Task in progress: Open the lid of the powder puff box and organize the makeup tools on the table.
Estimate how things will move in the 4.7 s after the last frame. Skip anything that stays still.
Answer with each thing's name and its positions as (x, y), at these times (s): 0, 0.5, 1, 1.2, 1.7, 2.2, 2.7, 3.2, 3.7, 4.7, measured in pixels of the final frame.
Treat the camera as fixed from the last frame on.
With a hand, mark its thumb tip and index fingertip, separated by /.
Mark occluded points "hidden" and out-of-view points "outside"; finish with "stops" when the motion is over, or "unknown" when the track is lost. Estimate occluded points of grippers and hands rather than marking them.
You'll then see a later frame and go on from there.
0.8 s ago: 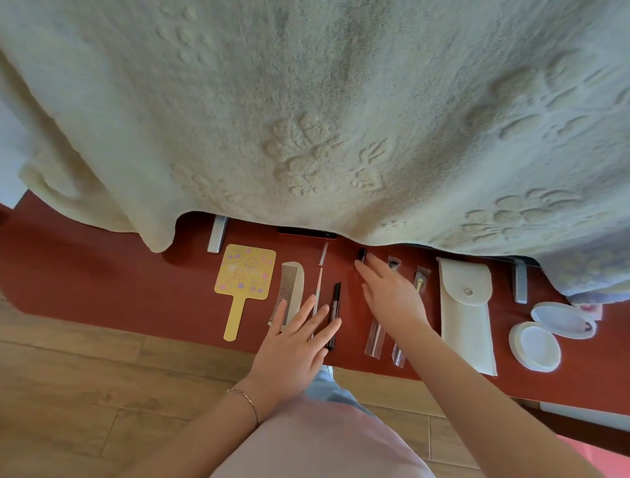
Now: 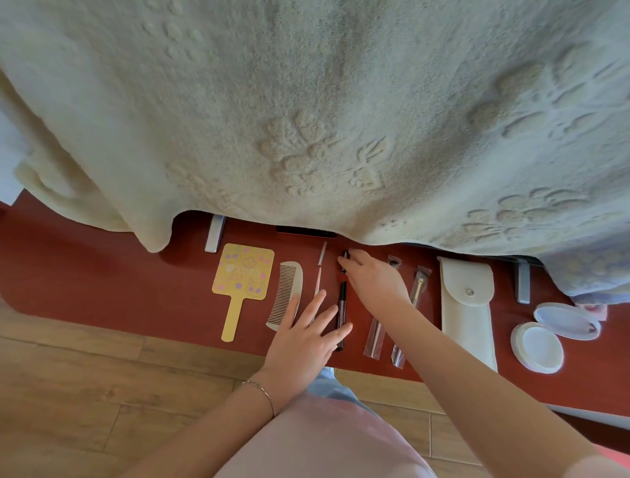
slim makeup brush in clear sleeve: (377, 325) (377, 325) (377, 325) (388, 318) (390, 318) (381, 313) (371, 306) stops
gold-ferrule makeup brush in clear sleeve: (416, 295) (416, 295) (416, 295) (416, 295) (416, 295) (416, 295) (408, 317) (396, 313) (399, 307) (399, 307)
cream snap pouch: (467, 313) (467, 313) (467, 313) (467, 313) (467, 313) (467, 313) (467, 313) (467, 313) (465, 312) (452, 320)
left hand: (326, 354)/(342, 327) (328, 356)/(344, 325) (330, 345)/(339, 318) (334, 343)/(336, 313) (357, 369)/(365, 347) (363, 377)/(367, 352) (354, 374)/(364, 344) (359, 373)/(364, 342) (402, 374)/(409, 340) (428, 368)/(422, 335)
right hand: (359, 290)/(345, 267) (356, 278)/(343, 258) (369, 305)/(378, 270) (368, 324)/(377, 283) (365, 326)/(366, 283) (367, 338)/(368, 295) (396, 328)/(401, 291) (389, 330)/(389, 293) (435, 340)/(446, 303) (468, 352)/(483, 320)

